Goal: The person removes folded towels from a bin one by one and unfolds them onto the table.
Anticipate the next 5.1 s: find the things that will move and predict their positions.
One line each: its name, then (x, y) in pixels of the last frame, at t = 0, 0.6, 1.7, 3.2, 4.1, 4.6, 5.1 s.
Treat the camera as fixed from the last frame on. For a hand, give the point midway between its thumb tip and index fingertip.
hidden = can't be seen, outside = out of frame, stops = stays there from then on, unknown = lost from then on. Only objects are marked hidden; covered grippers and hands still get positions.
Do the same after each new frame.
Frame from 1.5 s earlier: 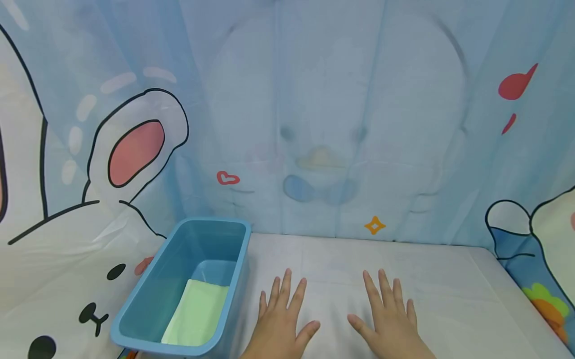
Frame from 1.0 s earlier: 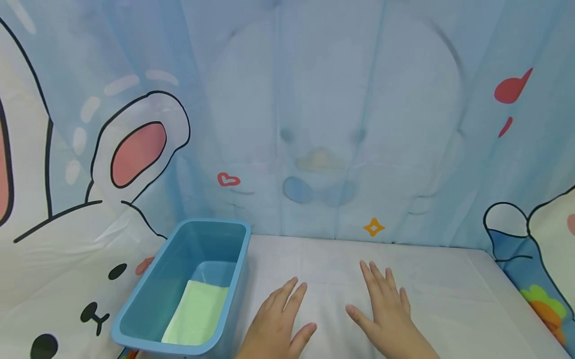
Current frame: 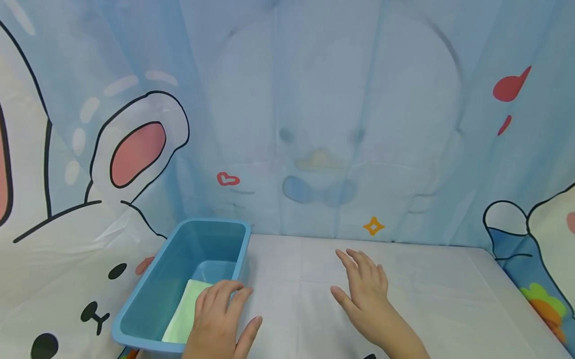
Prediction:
blue plastic bin: (187, 286) (187, 286) (187, 286) (209, 290) (231, 297) (247, 298) (249, 300)
left hand: (275, 303) (228, 310) (189, 337) (198, 345) outside outside outside
right hand: (348, 266) (332, 259) (306, 249) (295, 245) (270, 233) (256, 235) (255, 235)

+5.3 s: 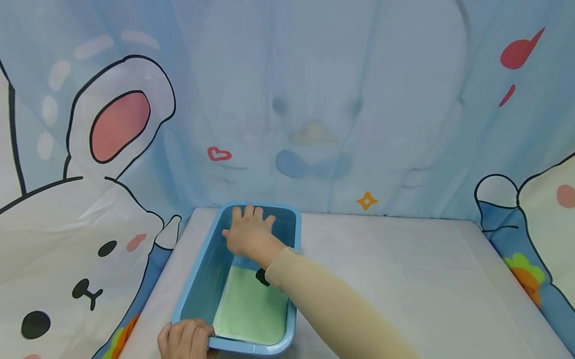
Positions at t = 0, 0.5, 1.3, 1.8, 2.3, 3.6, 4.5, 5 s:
light green towel: (252, 306) (252, 306) (252, 306) (252, 306) (252, 306) (237, 318) (243, 304) (245, 300)
right hand: (248, 218) (242, 229) (243, 247) (251, 255) (251, 261) (246, 271) (247, 260) (248, 257)

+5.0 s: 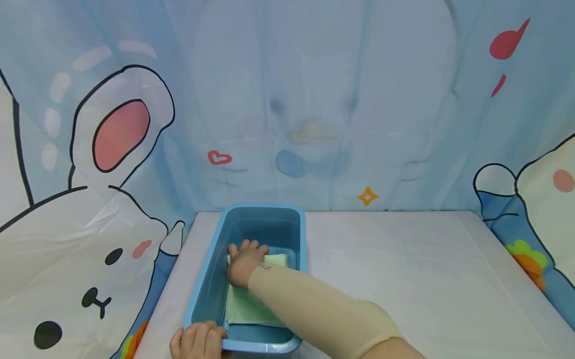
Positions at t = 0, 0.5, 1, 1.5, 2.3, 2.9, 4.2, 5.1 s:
light green towel: (255, 294) (256, 281) (257, 266) (257, 257) (260, 248) (259, 240) (267, 217) (310, 210)
right hand: (253, 258) (252, 248) (251, 239) (249, 233) (252, 223) (253, 217) (270, 189) (314, 178)

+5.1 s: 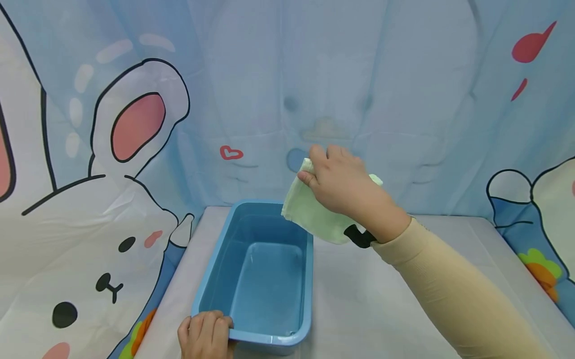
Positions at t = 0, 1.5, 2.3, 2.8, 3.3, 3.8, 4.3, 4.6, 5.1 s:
light green towel: (325, 205) (366, 299) (355, 313) (353, 302) (351, 299) stops
left hand: (246, 321) (246, 322) (246, 320) (246, 321) (245, 321) (245, 322) (245, 323) (250, 327) (275, 320)
right hand: (326, 176) (358, 278) (341, 277) (342, 262) (333, 263) (333, 263) (336, 260) (340, 255) (337, 253)

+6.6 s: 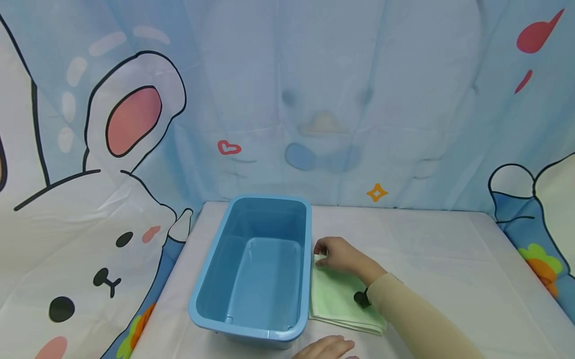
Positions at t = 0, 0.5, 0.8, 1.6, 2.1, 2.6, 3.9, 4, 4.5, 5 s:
light green towel: (348, 294) (348, 294) (349, 293) (350, 294) (352, 293) (355, 293) (381, 297) (381, 297) (383, 298) (391, 301)
left hand: outside (362, 348) (355, 338) (359, 339) (355, 327) (354, 328) (356, 332) (357, 332) (355, 331) (353, 328)
right hand: (331, 258) (332, 256) (336, 254) (354, 251) (369, 252) (385, 255) (424, 258) (426, 258) (431, 262) (432, 257)

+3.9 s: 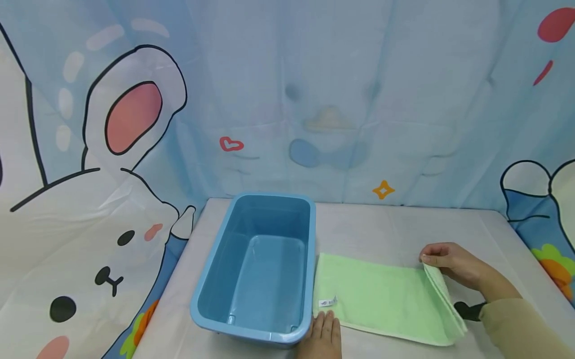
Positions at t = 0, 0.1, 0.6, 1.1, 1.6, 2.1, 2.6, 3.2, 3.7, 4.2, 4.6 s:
light green towel: (386, 298) (386, 298) (388, 299) (397, 302) stops
left hand: (361, 334) (361, 334) (360, 332) (358, 329) (364, 338) (378, 340) (384, 341) (375, 313) (372, 298) (369, 283) (368, 275)
right hand: (432, 259) (434, 259) (439, 262) (440, 257) (441, 241) (427, 261) (424, 268) (426, 274) (430, 277) (433, 285) (432, 292)

